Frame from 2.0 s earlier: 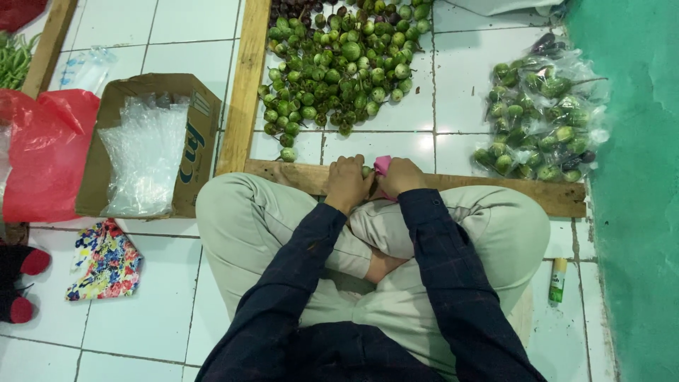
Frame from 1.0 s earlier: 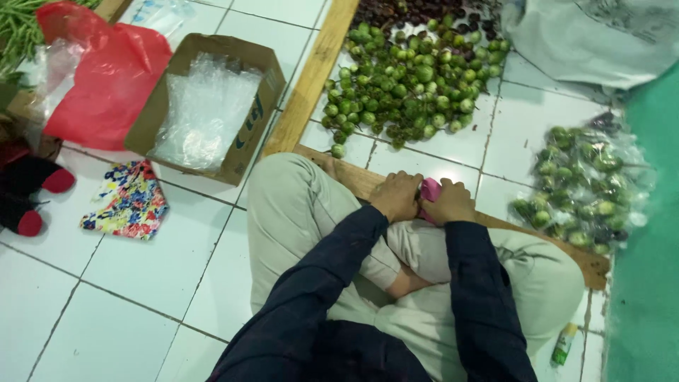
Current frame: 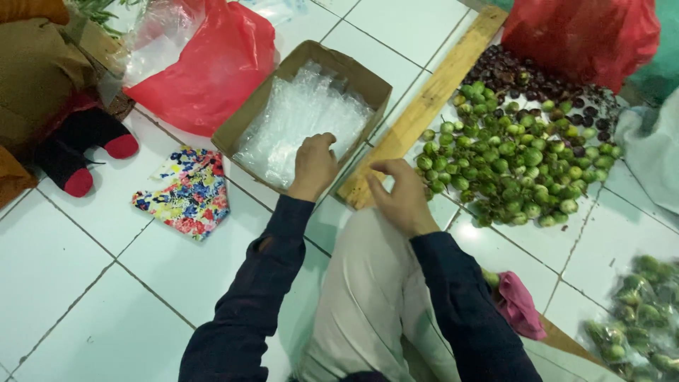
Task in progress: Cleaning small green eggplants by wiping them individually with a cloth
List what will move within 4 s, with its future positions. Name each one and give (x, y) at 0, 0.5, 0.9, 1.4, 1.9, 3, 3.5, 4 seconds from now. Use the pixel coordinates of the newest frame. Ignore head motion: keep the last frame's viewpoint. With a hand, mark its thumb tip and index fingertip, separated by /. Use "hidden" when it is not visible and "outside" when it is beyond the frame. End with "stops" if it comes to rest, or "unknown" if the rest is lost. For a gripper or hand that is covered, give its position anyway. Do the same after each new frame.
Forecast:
small clear plastic bag: hidden hidden (312, 144) (394, 111) (541, 196) (548, 256) (546, 258) (545, 269)
small green eggplant: (489, 279) (489, 279) (489, 279) (489, 279) (489, 279) (489, 279) (494, 272) (551, 265)
left hand: (330, 154)/(333, 143) (310, 160)/(313, 160) (309, 129)/(311, 131) (385, 132)/(389, 130) (547, 173)/(545, 166) (559, 227)/(558, 230) (556, 229)/(557, 229) (567, 241)/(564, 242)
right hand: (369, 176)/(371, 166) (329, 163)/(332, 156) (334, 150)/(336, 145) (406, 157)/(402, 146) (565, 224)/(583, 211) (524, 265)/(539, 250) (482, 290)/(500, 268) (560, 270)/(553, 265)

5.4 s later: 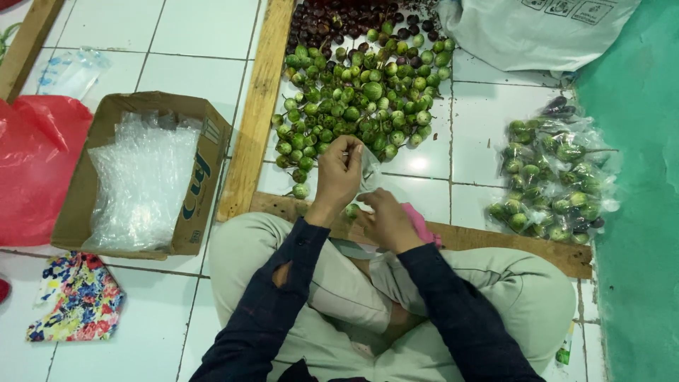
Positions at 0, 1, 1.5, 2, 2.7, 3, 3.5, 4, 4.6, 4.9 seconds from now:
small clear plastic bag: (368, 173) (371, 193) (377, 183) (375, 185) (374, 190) (376, 188) (374, 192) (390, 187) (390, 199) (382, 198)
small green eggplant: (351, 211) (378, 183) (376, 195) hidden hidden hidden hidden hidden hidden hidden
small green eggplant: (371, 228) (371, 228) (371, 228) (376, 211) (386, 175) hidden hidden hidden hidden hidden
left hand: (354, 146)/(361, 149) (376, 163)/(378, 163) (366, 155)/(371, 159) (370, 156)/(373, 157) (374, 159)/(380, 161) (375, 158)/(379, 160) (378, 159)/(383, 159) (399, 195)/(414, 178) (385, 194)/(392, 199) (384, 203)/(380, 206)
right hand: (363, 219)/(359, 199) (376, 187)/(374, 181) (403, 168)/(396, 160) (368, 234)/(369, 221) (380, 182)/(386, 161) (384, 182)/(385, 171) (382, 194)/(380, 194) (391, 176)/(388, 181) (399, 208)/(389, 168) (399, 198)/(393, 200)

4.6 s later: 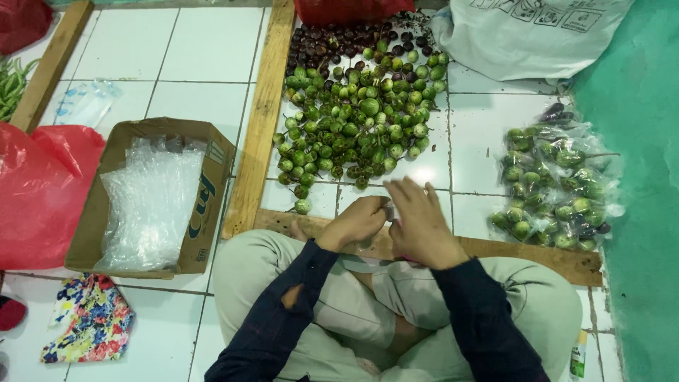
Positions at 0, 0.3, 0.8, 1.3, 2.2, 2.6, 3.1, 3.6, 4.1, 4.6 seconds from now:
small clear plastic bag: (388, 215) (382, 214) (433, 230) (395, 205) (392, 195) (386, 198) (397, 195) (396, 197) (449, 191) (551, 197)
left hand: (383, 210)/(391, 214) (384, 219)/(380, 222) (396, 208)/(403, 206) (390, 200)/(396, 194) (390, 189)/(390, 185) (387, 191)/(389, 193) (400, 191)/(396, 188) (397, 183)/(398, 190) (451, 176)/(443, 162) (556, 195)/(535, 173)
right hand: (397, 224)/(386, 185) (398, 214)/(393, 216) (387, 215)/(385, 215) (398, 193)/(392, 187) (400, 192)/(401, 177) (397, 195)/(395, 183) (405, 193)/(407, 180) (408, 191)/(406, 187) (460, 188)/(454, 187) (580, 193)/(586, 207)

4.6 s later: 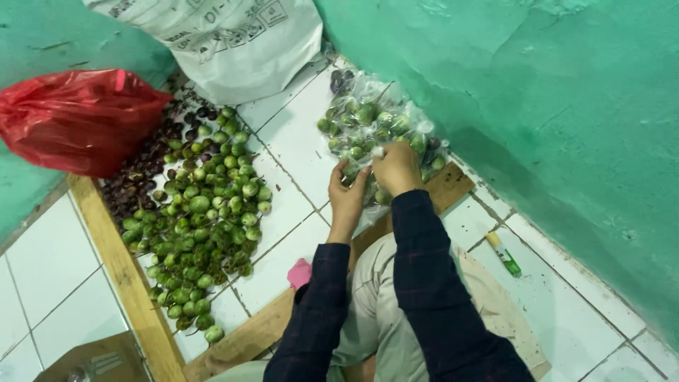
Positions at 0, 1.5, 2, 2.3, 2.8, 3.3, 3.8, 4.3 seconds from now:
pink cloth: (300, 274) (279, 304) (283, 294) (260, 307) (261, 290) (240, 298) (246, 279) (239, 279)
left hand: (365, 168)/(344, 158) (266, 299)/(261, 297) (265, 293)/(265, 291) (236, 312)/(242, 310) (252, 296)/(254, 291) (214, 291)/(202, 278) (196, 290)/(186, 286) (246, 301)/(238, 298)
right hand: (377, 153)/(383, 166) (240, 327)/(270, 313) (269, 292)/(275, 290) (250, 289)/(278, 273) (234, 279)/(225, 295) (224, 273)/(214, 287) (245, 260)/(239, 274) (223, 298)/(224, 287)

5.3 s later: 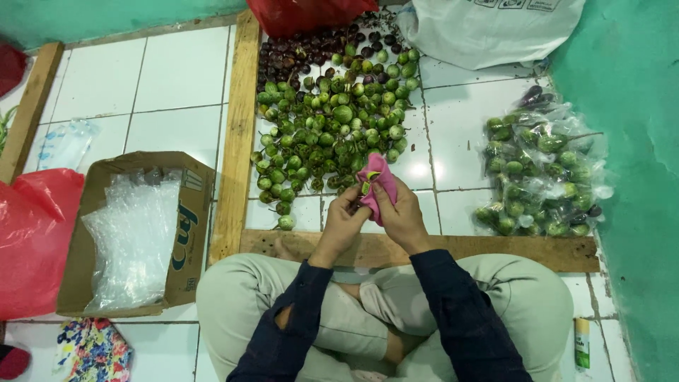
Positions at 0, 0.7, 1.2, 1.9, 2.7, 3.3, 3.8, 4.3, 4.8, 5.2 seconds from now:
pink cloth: (378, 186) (384, 187) (387, 186) (384, 186) (380, 182) (406, 181) (387, 186) (374, 183) (372, 193) (383, 186)
left hand: (373, 205)/(376, 187) (383, 203)/(380, 193) (377, 200)/(371, 177) (375, 205)/(376, 180) (380, 206)/(381, 190) (387, 201)/(379, 180) (387, 201)/(380, 183) (359, 181)/(360, 185) (360, 179)/(365, 190) (377, 202)/(383, 188)
right hand: (374, 177)/(369, 191) (376, 180)/(371, 191) (368, 184)/(370, 183) (368, 185)/(373, 180) (365, 183)/(366, 183) (411, 164)/(396, 180) (383, 174)/(377, 182) (359, 195)/(365, 182) (358, 190)/(362, 190) (375, 188)/(379, 189)

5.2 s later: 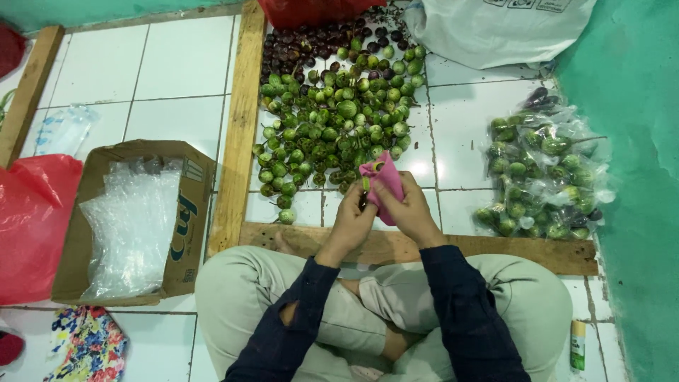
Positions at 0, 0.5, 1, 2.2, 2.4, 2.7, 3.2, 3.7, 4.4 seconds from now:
pink cloth: (383, 185) (398, 180) (385, 184) (369, 191) (371, 192) (368, 190) (377, 186) (370, 186) (382, 189)
small green eggplant: hidden (384, 204) hidden (362, 201) (359, 204) (362, 195) (366, 185) hidden hidden
left hand: (376, 201)/(383, 187) (386, 205)/(377, 173) (359, 188)/(359, 164) (348, 179)/(352, 176) (344, 177)/(360, 181) (345, 180)/(354, 179) (365, 188)/(360, 171) (358, 182)/(366, 203) (373, 196)/(381, 182)
right hand: (375, 186)/(378, 188) (383, 169)/(387, 183) (377, 175)/(378, 186) (363, 193)/(368, 203) (369, 183)/(362, 201) (358, 202)/(365, 198) (371, 194)/(370, 189) (361, 193)/(368, 163) (374, 180)/(370, 188)

